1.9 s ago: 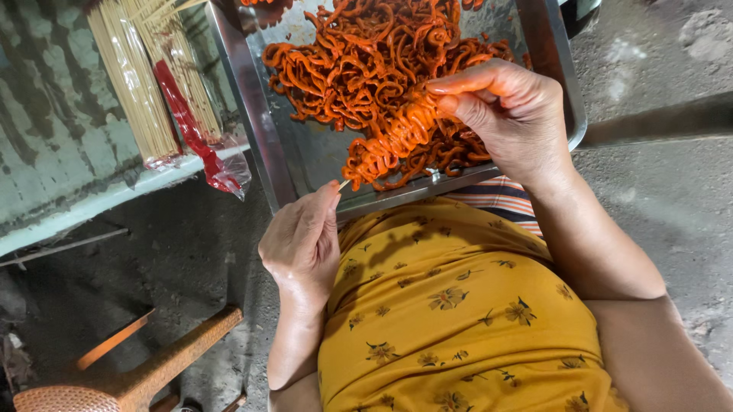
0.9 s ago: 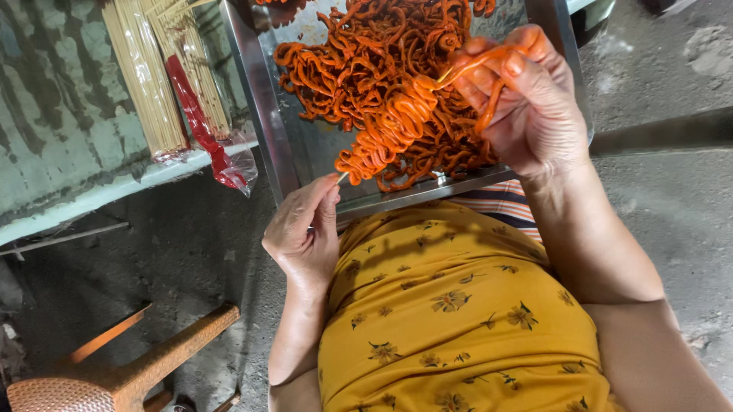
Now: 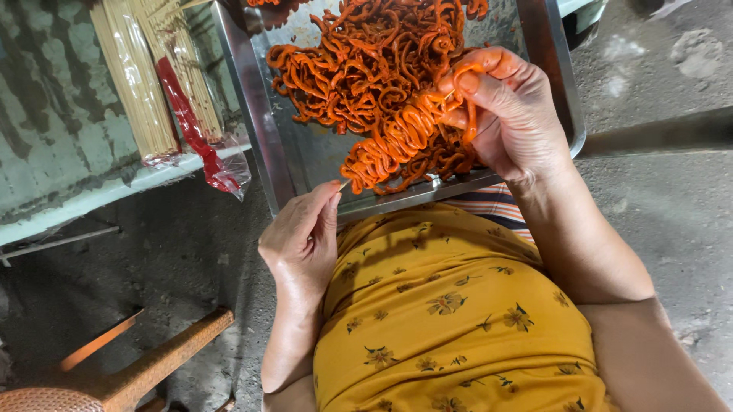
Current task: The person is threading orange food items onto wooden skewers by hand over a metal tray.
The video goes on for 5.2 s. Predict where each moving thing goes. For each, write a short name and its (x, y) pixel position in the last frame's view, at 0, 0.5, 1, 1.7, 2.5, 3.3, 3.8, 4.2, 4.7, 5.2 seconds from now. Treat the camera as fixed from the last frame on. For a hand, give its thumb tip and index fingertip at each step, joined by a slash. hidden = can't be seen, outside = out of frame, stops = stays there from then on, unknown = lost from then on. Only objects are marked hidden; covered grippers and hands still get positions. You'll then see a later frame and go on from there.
right hand: (470, 79)/(470, 73) (494, 65)/(467, 57) (473, 76)/(458, 63) (465, 92)/(455, 79) (463, 94)/(439, 114) (465, 92)/(453, 75) (461, 99)/(458, 92) (464, 95)/(456, 106) (443, 95)/(436, 92) (447, 113)/(434, 112)

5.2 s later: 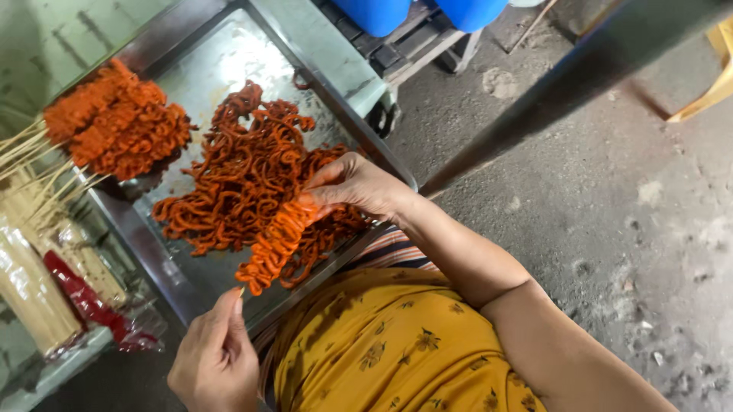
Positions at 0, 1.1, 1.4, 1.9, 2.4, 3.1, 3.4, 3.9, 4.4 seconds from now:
wooden skewer threaded with orange food: (276, 243) (277, 231) (276, 230) (280, 232) (275, 239) (265, 236) (273, 235) (277, 235) (286, 229)
left hand: (235, 297)/(232, 292) (233, 301)/(227, 298) (234, 297)/(227, 294) (239, 298)/(232, 292) (241, 302)/(231, 295) (227, 300)/(218, 294) (238, 298)/(228, 295) (246, 301)/(231, 292) (261, 298)/(247, 290)
right hand: (309, 196)/(302, 197) (324, 168)/(317, 162) (323, 170)/(319, 164) (324, 168)/(317, 156) (322, 183)/(307, 153) (321, 188)/(308, 178) (321, 181)/(309, 166) (322, 184)/(313, 171) (319, 182)/(315, 172)

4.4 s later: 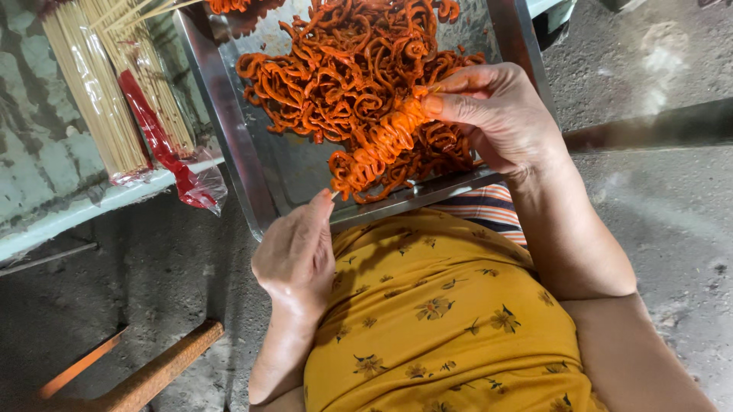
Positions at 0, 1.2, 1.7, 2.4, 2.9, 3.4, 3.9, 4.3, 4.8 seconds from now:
wooden skewer threaded with orange food: (380, 143) (378, 136) (379, 139) (383, 136) (379, 140) (385, 135) (384, 128) (388, 122) (401, 116)
left hand: (331, 208)/(324, 195) (318, 197)/(311, 189) (318, 201)/(313, 190) (319, 202)/(314, 191) (324, 204)/(314, 193) (326, 193)/(318, 185) (327, 186)/(321, 179) (332, 182)/(325, 173) (343, 179)/(335, 169)
right hand: (435, 100)/(434, 86) (450, 83)/(454, 71) (448, 91)/(451, 70) (447, 83)/(448, 60) (443, 99)/(454, 84) (443, 94)/(449, 83) (414, 106)/(416, 82) (403, 122)/(398, 87) (399, 147)/(385, 76)

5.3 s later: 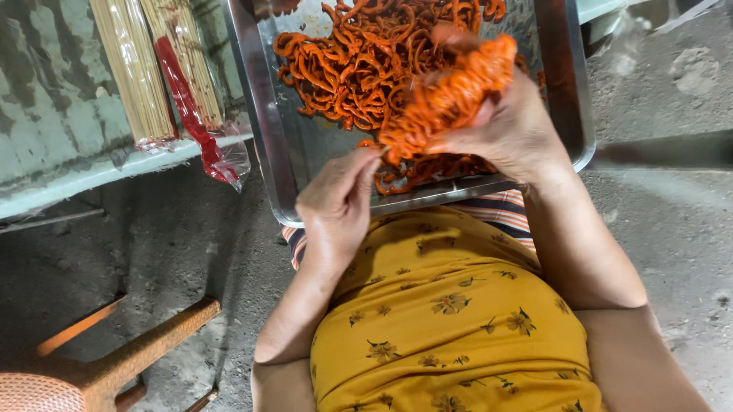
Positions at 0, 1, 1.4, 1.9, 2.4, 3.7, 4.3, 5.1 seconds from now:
wooden skewer threaded with orange food: (449, 98) (436, 104) (437, 102) outside outside outside (413, 55) (419, 57)
left hand: (377, 159)/(375, 149) (368, 163)/(362, 152) (372, 164)/(367, 153) outside outside outside (309, 106)/(305, 84) (314, 110)/(312, 91)
right hand: (438, 138)/(448, 42) (498, 78)/(469, 86) (491, 83)/(466, 82) (459, 148)/(438, 112) (460, 167)/(448, 148) (540, 64)/(533, 31) (525, 51)/outside (527, 18)/(528, 4)

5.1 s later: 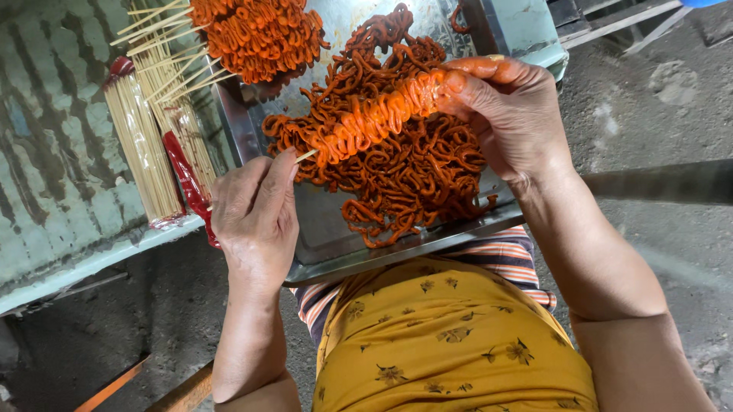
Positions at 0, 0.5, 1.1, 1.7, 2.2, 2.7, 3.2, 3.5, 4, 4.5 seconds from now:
wooden skewer threaded with orange food: (378, 118) (379, 121) (378, 119) (382, 115) (385, 123) (404, 102) (417, 91) (418, 92) (420, 87) (358, 79)
left hand: (295, 169)/(290, 155) (303, 176)/(295, 160) (309, 172)/(300, 159) (310, 175)/(305, 161) (318, 181)/(311, 164) (330, 172)/(325, 158) (341, 170)/(335, 153) (342, 172)/(336, 154) (347, 173)/(341, 155) (318, 172)/(316, 155)
right hand: (463, 79)/(463, 68) (453, 84)/(455, 73) (443, 94)/(436, 76) (474, 74)/(454, 74) (450, 84)/(440, 69) (423, 99)/(421, 72) (408, 117)/(411, 99) (401, 121)/(401, 91) (377, 144)/(377, 104) (436, 107)/(420, 87)

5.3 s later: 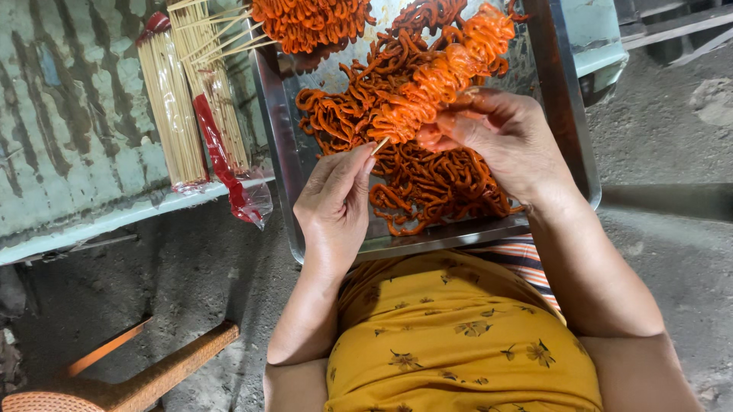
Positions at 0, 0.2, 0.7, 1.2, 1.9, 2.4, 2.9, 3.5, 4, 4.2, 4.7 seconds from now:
wooden skewer threaded with orange food: (447, 74) (453, 79) (466, 91) (426, 92) (431, 141) (423, 134) stops
left hand: (370, 160)/(367, 145) (373, 163)/(371, 148) (381, 168)/(379, 154) (359, 165)/(357, 150) (359, 196)/(357, 184) stops
right hand: (451, 120)/(440, 111) (454, 113)/(455, 123) (451, 131)/(445, 127) (477, 123)/(460, 102) (520, 86)/(520, 63) (513, 84)/(515, 64) (499, 100)/(496, 70) (505, 92)/(502, 73) (498, 99)/(497, 81) (496, 105)/(497, 84) (502, 98)/(493, 82)

